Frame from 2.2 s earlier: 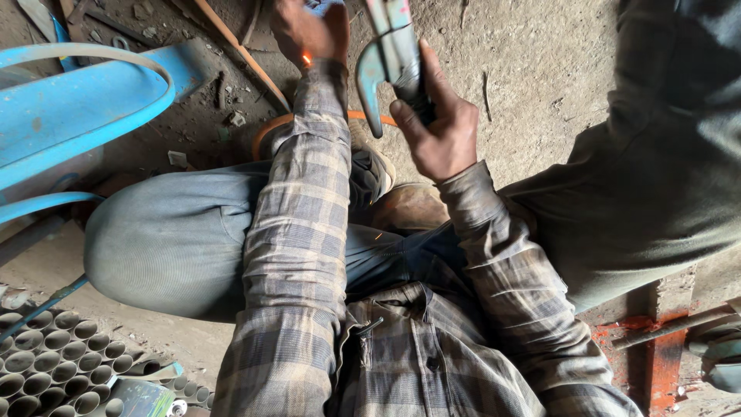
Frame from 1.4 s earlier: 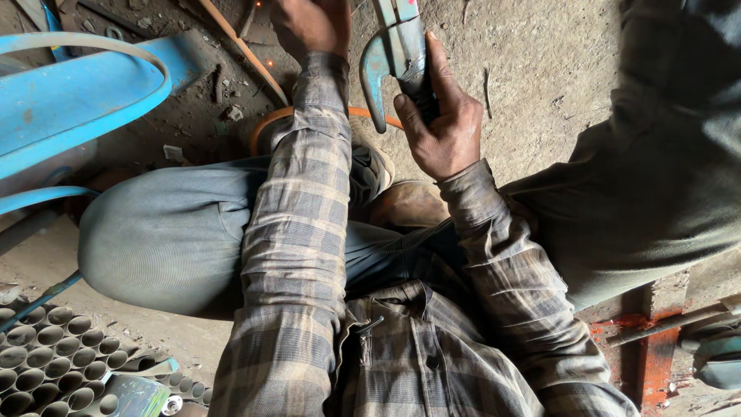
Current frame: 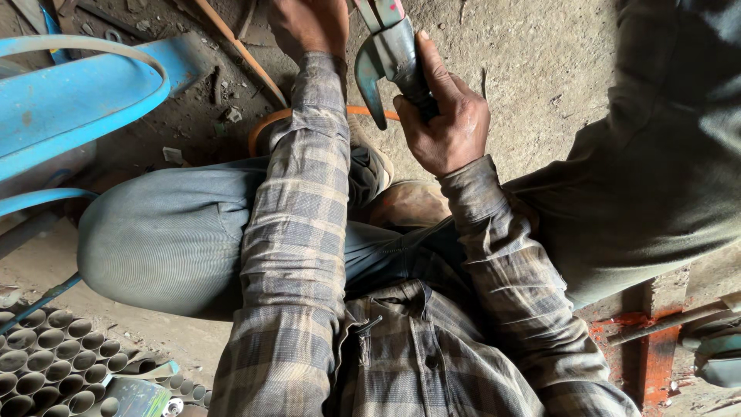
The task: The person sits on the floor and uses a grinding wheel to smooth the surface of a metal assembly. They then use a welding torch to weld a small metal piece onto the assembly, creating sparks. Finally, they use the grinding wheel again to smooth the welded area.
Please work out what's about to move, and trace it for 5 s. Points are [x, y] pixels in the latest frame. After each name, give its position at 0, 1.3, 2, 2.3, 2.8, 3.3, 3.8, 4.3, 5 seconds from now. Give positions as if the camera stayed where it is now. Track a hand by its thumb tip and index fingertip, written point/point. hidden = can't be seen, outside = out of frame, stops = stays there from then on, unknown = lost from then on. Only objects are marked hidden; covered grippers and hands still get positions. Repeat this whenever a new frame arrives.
blue-grey welding electrode holder with orange cable: [396, 56] [388, 56] [390, 56] [390, 59] [388, 59] [387, 57] [563, 99] [477, 79] [292, 133]
right hand: [400, 101]/[428, 31] [395, 102]/[420, 35] [394, 102]/[422, 32] [391, 103]/[418, 35] [392, 104]/[417, 36] [394, 105]/[420, 35] [504, 134]/[554, 90] [474, 82]/[498, 47] [323, 133]/[308, 110]

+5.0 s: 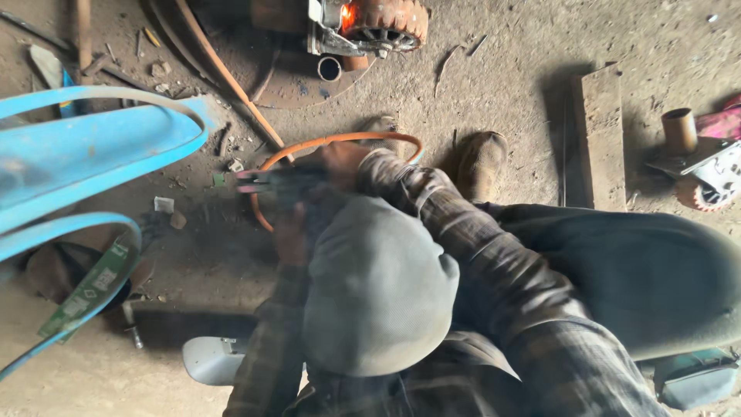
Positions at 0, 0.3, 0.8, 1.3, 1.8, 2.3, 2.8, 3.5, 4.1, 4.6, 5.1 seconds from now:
blue-grey welding electrode holder with orange cable: [294, 183] [262, 239] hidden hidden hidden hidden hidden hidden hidden hidden hidden
orange caster wheel assembly with metal bracket: [353, 23] [353, 23] [359, 29] [329, 42] [358, 46] [619, 88] [678, 151] outside [641, 57] [573, 63] [504, 31]
left hand: [305, 213]/[304, 199] [252, 261]/[270, 256] [268, 216]/[253, 201] [273, 71]/[268, 9] [298, 33]/[288, 18] [400, 67]/[361, 8] [551, 185]/[548, 127] [576, 207]/[596, 166] [538, 139]/[535, 98] [480, 115]/[477, 85] [475, 36]/[479, 15]
right hand: [323, 183]/[310, 164] [370, 70]/[384, 35] [396, 48]/[418, 8] [372, 57]/[386, 8] [428, 67]/[436, 9] unknown

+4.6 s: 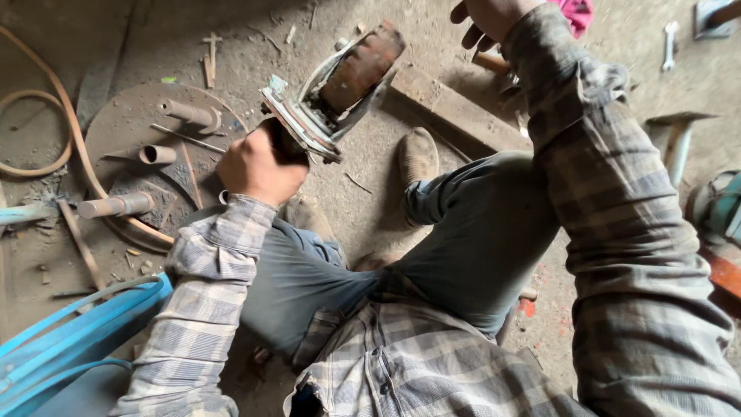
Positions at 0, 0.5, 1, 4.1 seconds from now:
orange caster wheel assembly with metal bracket: [330, 98] [323, 97] [329, 141] [337, 153]
left hand: [290, 163]/[273, 151] [295, 121]/[288, 110] [301, 165]/[295, 144] [315, 161]/[310, 178]
right hand: outside [445, 42]/[444, 59] [399, 118]/[405, 111] [400, 173]/[405, 139]

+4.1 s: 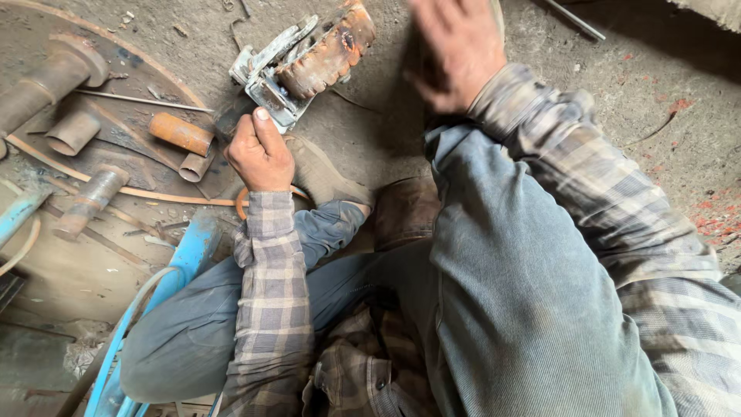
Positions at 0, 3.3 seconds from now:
right hand: [417, 72]/outside [387, 63]/[384, 13]

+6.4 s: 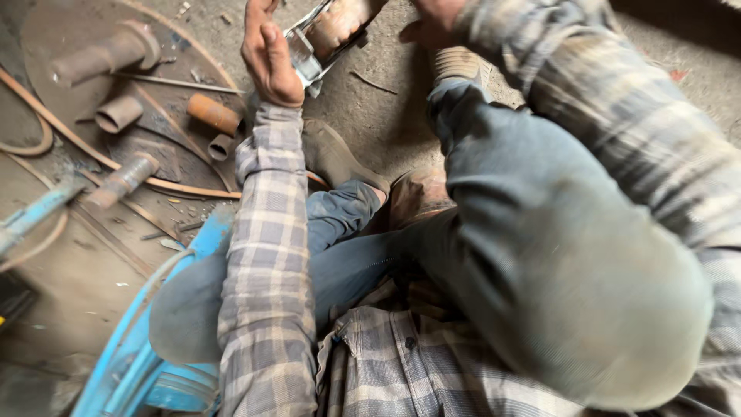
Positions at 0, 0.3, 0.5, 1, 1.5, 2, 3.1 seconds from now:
left hand: [267, 28]/outside [264, 28]/outside [260, 21]/[295, 1] [296, 0]/outside [268, 28]/outside [292, 115]/[250, 78] [256, 91]/[237, 62]

